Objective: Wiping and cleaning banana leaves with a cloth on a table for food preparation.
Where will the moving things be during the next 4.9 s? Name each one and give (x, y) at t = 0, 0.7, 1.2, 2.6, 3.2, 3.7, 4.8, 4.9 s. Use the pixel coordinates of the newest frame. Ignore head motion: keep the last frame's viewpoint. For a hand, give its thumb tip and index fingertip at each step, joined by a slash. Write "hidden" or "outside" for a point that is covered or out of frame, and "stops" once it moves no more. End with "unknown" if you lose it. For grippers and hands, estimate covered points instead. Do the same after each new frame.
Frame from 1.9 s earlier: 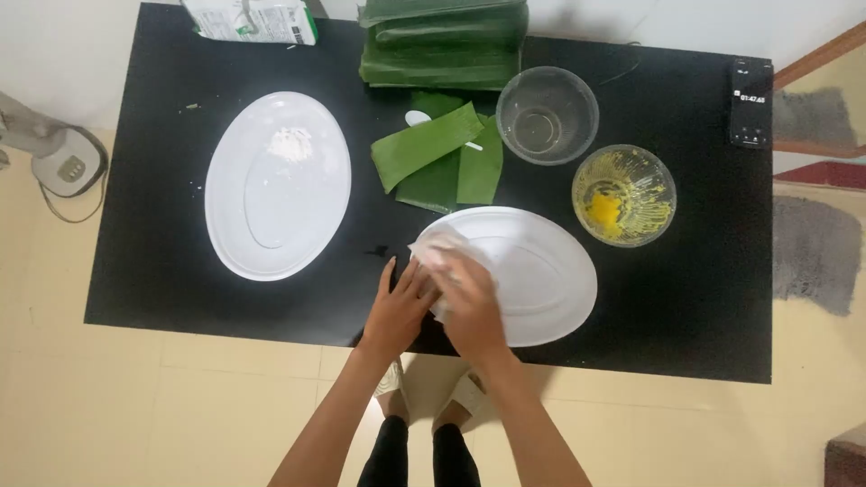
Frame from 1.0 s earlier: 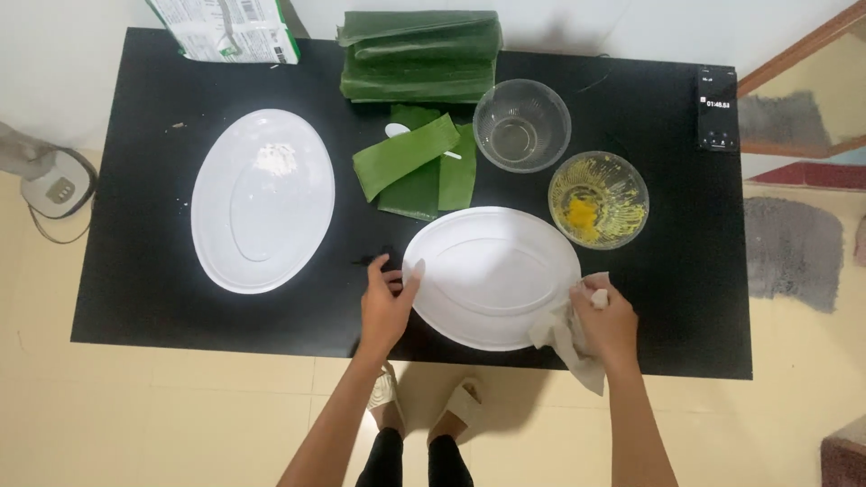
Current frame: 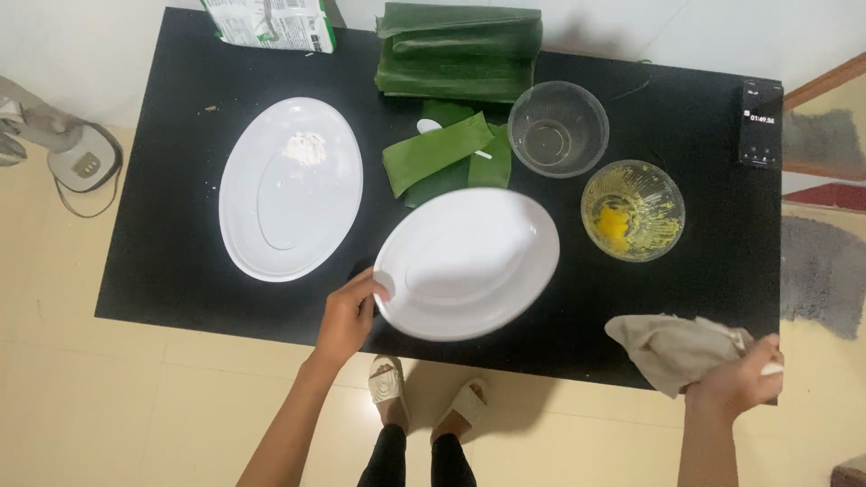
white cloth with pink trim: (674, 352) (666, 310) (672, 346) (530, 259) (480, 266) (579, 272) (480, 283) (431, 252)
narrow banana leaf strip: (436, 153) (436, 153) (425, 151) (471, 274) (474, 274) (465, 263) (479, 278) (491, 282)
left hand: (365, 299)/(383, 303) (390, 234)/(388, 216) (383, 149)/(391, 156) (439, 267)/(425, 263) (441, 269)/(425, 263) (431, 237)/(443, 232) (441, 271)/(431, 260) (436, 263)/(431, 259)
right hand: (774, 340)/(761, 345) (655, 329)/(663, 303) (692, 357)/(703, 338) (535, 271)/(531, 267) (472, 283)/(469, 257) (599, 271)/(587, 268) (496, 267)/(498, 273) (429, 270)/(433, 244)

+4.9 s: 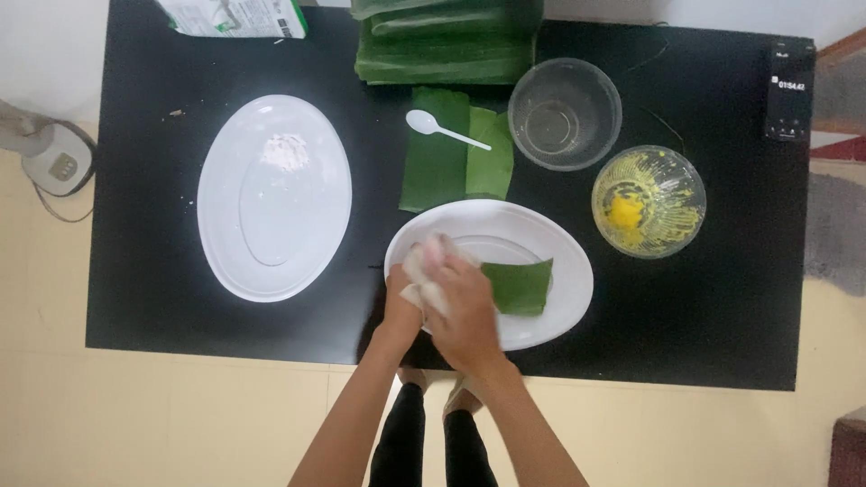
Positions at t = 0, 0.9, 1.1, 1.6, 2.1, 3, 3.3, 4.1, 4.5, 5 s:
white cloth with pink trim: (433, 273) (532, 281) (459, 260) (523, 274) (632, 303) (557, 265) (451, 266) (588, 284) (612, 310) (587, 324)
narrow banana leaf strip: (498, 287) (475, 279) (497, 274) (475, 279) (500, 285) (488, 277) (507, 272) (475, 277) (468, 307) (492, 270)
left hand: (439, 272)/(433, 266) (440, 274)/(425, 266) (437, 276)/(427, 264) (440, 272)/(431, 264) (434, 314)/(459, 301) (453, 308)/(456, 293) (446, 290)/(451, 296) (441, 283)/(436, 257) (462, 273)/(494, 207) (476, 271)/(484, 250)
right hand: (433, 294)/(435, 263) (539, 290)/(533, 272) (435, 279)/(427, 248) (533, 283)/(517, 263) (670, 309)/(675, 270) (561, 282)/(552, 261) (449, 293)/(436, 263) (618, 291)/(610, 270) (648, 319)/(659, 287) (625, 328)/(631, 306)

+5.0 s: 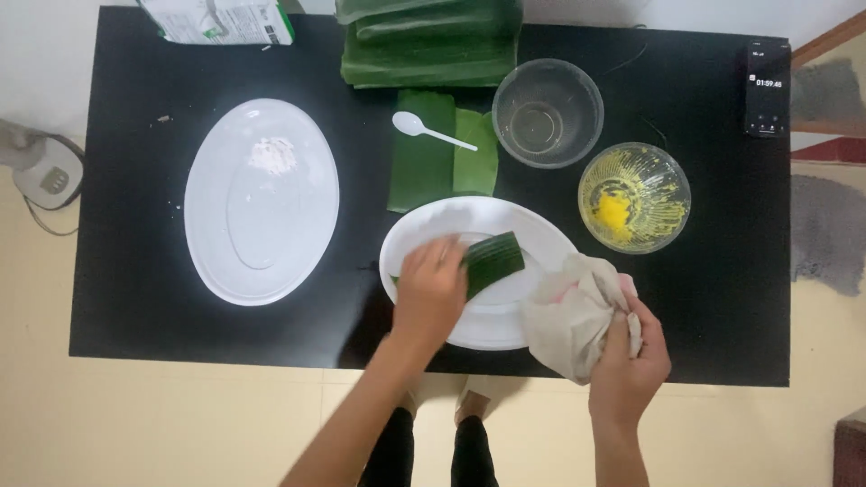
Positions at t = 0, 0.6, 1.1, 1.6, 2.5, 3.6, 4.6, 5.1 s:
white cloth with pink trim: (576, 315) (515, 267) (542, 266) (499, 254) stops
narrow banana leaf strip: (480, 264) (446, 273) (431, 263) (321, 118) (328, 73) stops
white plastic spoon: (430, 133) (430, 133) (430, 133) (430, 133) (432, 143) (220, 265) (223, 258) (223, 258)
left hand: (463, 265)/(471, 244) (447, 316)/(463, 295) (412, 288)/(423, 274) (353, 182)/(339, 164) (437, 147)/(450, 134) (218, 284)/(171, 277) (425, 171)/(388, 150) (427, 173)/(389, 154)
right hand: (613, 317)/(619, 295) (491, 284)/(481, 258) (549, 285)/(536, 271) (478, 277)/(478, 264) stops

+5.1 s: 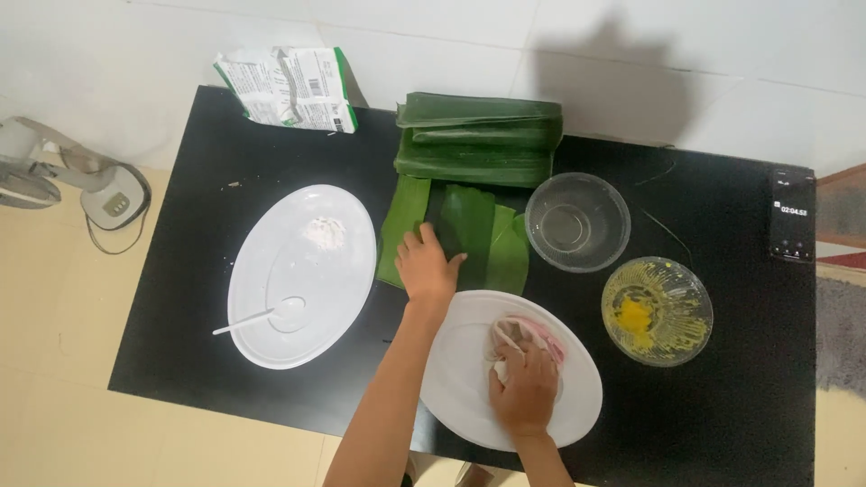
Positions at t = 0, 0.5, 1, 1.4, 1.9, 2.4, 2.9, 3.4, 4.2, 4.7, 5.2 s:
white cloth with pink trim: (524, 345) (526, 348) (535, 410) outside (566, 472) (574, 484) outside outside outside (579, 460) (497, 456)
long dark banana leaf piece: (465, 235) (457, 210) (405, 336) (458, 381) (424, 353) (401, 354) (402, 353) (428, 370) (417, 344) (413, 344) (317, 298)
wide square banana leaf piece: (509, 249) (487, 222) (489, 306) (512, 362) (496, 363) (484, 353) (487, 355) (493, 366) (460, 378) (454, 366) (377, 327)
left hand: (461, 254)/(428, 234) (429, 224)/(425, 223) (370, 326)/(379, 327) (428, 360)/(448, 345) (445, 372)/(417, 332) (475, 382)/(462, 372) (459, 382)/(469, 382) (436, 298)/(418, 272) (424, 323)/(426, 311) (409, 322)/(409, 323) (278, 359)/(294, 332)
right hand: (497, 367)/(500, 348) (498, 364)/(499, 339) (555, 374)/(548, 364) (530, 414)/(529, 387) (557, 395)/(550, 401) (575, 410)/(570, 404) (577, 443)/(569, 435) (608, 431)/(588, 444) (611, 445)/(591, 440) (648, 424)/(636, 419) (450, 452)/(494, 399)

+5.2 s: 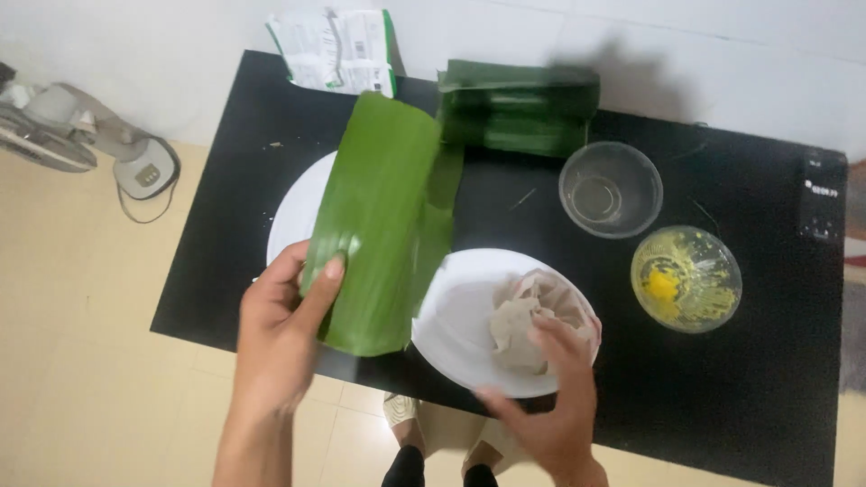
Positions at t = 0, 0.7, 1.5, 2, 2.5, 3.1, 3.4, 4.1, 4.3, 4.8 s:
white oval plate: (503, 323) (503, 323) (503, 323) (503, 323) (503, 323) (503, 323) (502, 365) (510, 327) (509, 324) (503, 315)
white cloth with pink trim: (539, 319) (539, 319) (539, 319) (539, 319) (539, 319) (538, 317) (606, 342) (524, 347) (446, 301) (482, 307)
long dark banana leaf piece: (368, 223) (510, 245) (498, 337) (438, 212) (475, 169) stops
wide square banana leaf piece: (429, 243) (546, 338) (604, 310) (711, 310) (531, 280) (437, 328) (485, 336) (496, 316) (507, 328) (493, 326)
left hand: (339, 265)/(350, 246) (504, 320)/(514, 206) (518, 262)/(482, 274) (394, 155)/(380, 172) (521, 330)/(509, 298) (390, 309)/(400, 314) (440, 318)/(444, 318) (458, 304)/(458, 311) (456, 308)/(458, 315) (453, 307)/(453, 307)
right hand: (485, 380)/(531, 329) (535, 293)/(532, 280) (610, 281)/(610, 282) (779, 258)/(790, 267) (559, 278)/(553, 278) (524, 357)/(530, 314) (603, 366)/(617, 343) (522, 370)/(535, 344) (433, 328)/(459, 306) (468, 337)/(464, 301)

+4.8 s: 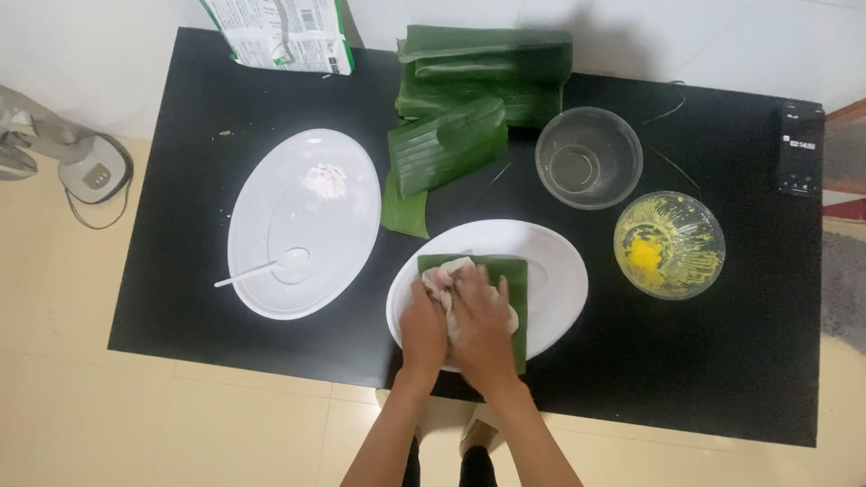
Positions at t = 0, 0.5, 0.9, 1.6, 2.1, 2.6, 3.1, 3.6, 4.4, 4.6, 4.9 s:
white oval plate: (487, 296) (487, 296) (502, 310) (495, 287) stops
white cloth with pink trim: (463, 292) (521, 284) (451, 277) (544, 296) (705, 348) (504, 287) (554, 266) (500, 284) (538, 252) (529, 263) (497, 283)
wide square banana leaf piece: (476, 308) (472, 308) (493, 300) (478, 302) (529, 274) (508, 278) (494, 288) (478, 278) (483, 283) (478, 282) (489, 267)
left hand: (433, 293)/(434, 292) (435, 286)/(432, 291) (439, 300)/(436, 290) (434, 282)/(437, 288) (465, 314)/(495, 320) (458, 336)/(463, 324) (461, 322)/(478, 305) (459, 311)/(459, 263) (477, 330)/(461, 261) (481, 330)/(462, 259) (473, 330)/(457, 258)
right hand: (451, 322)/(445, 286) (506, 316)/(510, 272) (421, 285)/(417, 265) (547, 303)/(554, 280) (708, 355)/(757, 326) (444, 305)/(447, 277) (553, 275)/(541, 258) (476, 319)/(456, 293) (524, 252)/(514, 231) (513, 269)/(506, 244) (476, 317)/(460, 300)

